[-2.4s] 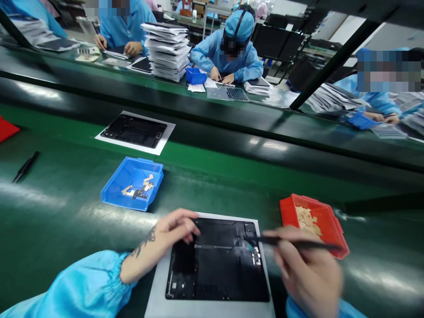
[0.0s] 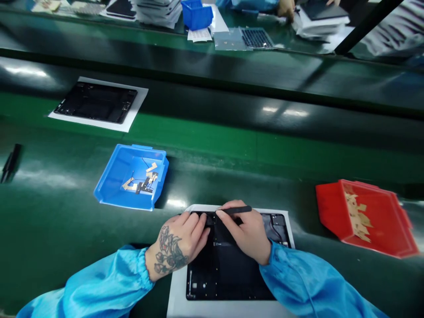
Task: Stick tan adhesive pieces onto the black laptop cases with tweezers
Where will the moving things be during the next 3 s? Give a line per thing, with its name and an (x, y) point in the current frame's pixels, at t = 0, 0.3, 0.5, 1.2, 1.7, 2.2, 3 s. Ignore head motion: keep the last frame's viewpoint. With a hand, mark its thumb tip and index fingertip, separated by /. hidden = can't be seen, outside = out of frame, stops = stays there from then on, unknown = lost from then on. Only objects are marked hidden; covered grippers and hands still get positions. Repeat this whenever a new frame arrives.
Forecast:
black tweezers: (232, 210) (247, 217) (240, 214) (239, 208) (238, 208) (239, 208) (244, 210)
left hand: (207, 229)/(206, 215) (207, 228)/(207, 214) (207, 229)/(206, 215) (208, 234)/(210, 221) (207, 234)/(211, 221) (208, 234)/(210, 215) (211, 236)/(216, 216)
right hand: (219, 211)/(219, 212) (233, 217)/(231, 213) (230, 213)/(229, 211) (230, 208)/(231, 207) (229, 206)/(230, 205) (229, 208)/(230, 206) (234, 209)/(235, 208)

